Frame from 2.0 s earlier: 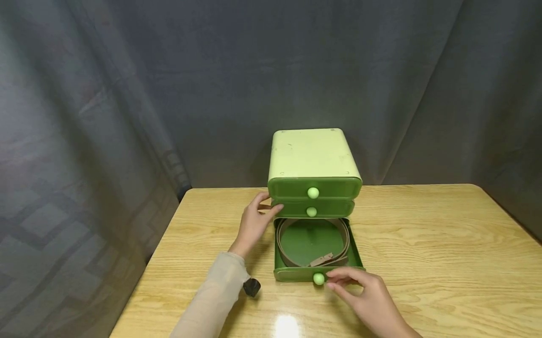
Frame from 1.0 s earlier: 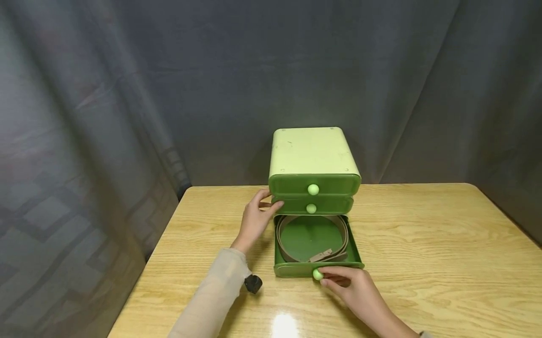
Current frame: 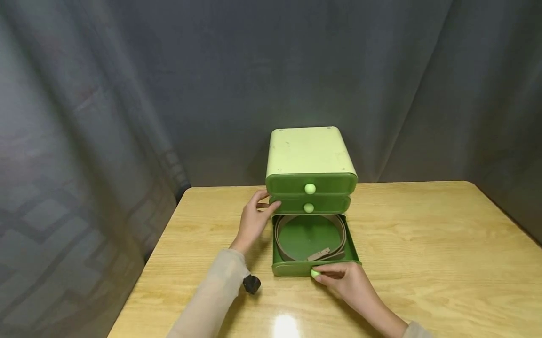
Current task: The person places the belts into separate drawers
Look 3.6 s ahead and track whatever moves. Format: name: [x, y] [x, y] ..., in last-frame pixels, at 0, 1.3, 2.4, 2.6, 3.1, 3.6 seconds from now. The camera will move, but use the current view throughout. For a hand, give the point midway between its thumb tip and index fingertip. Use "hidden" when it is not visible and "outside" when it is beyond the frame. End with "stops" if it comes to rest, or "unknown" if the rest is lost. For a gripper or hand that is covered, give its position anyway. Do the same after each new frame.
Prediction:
green bottom drawer with round knob: [314, 249] [313, 242] [313, 237] [313, 237] [311, 234] [310, 231]
right hand: [316, 279] [315, 263] [315, 256] [315, 255] [313, 249] [312, 243]

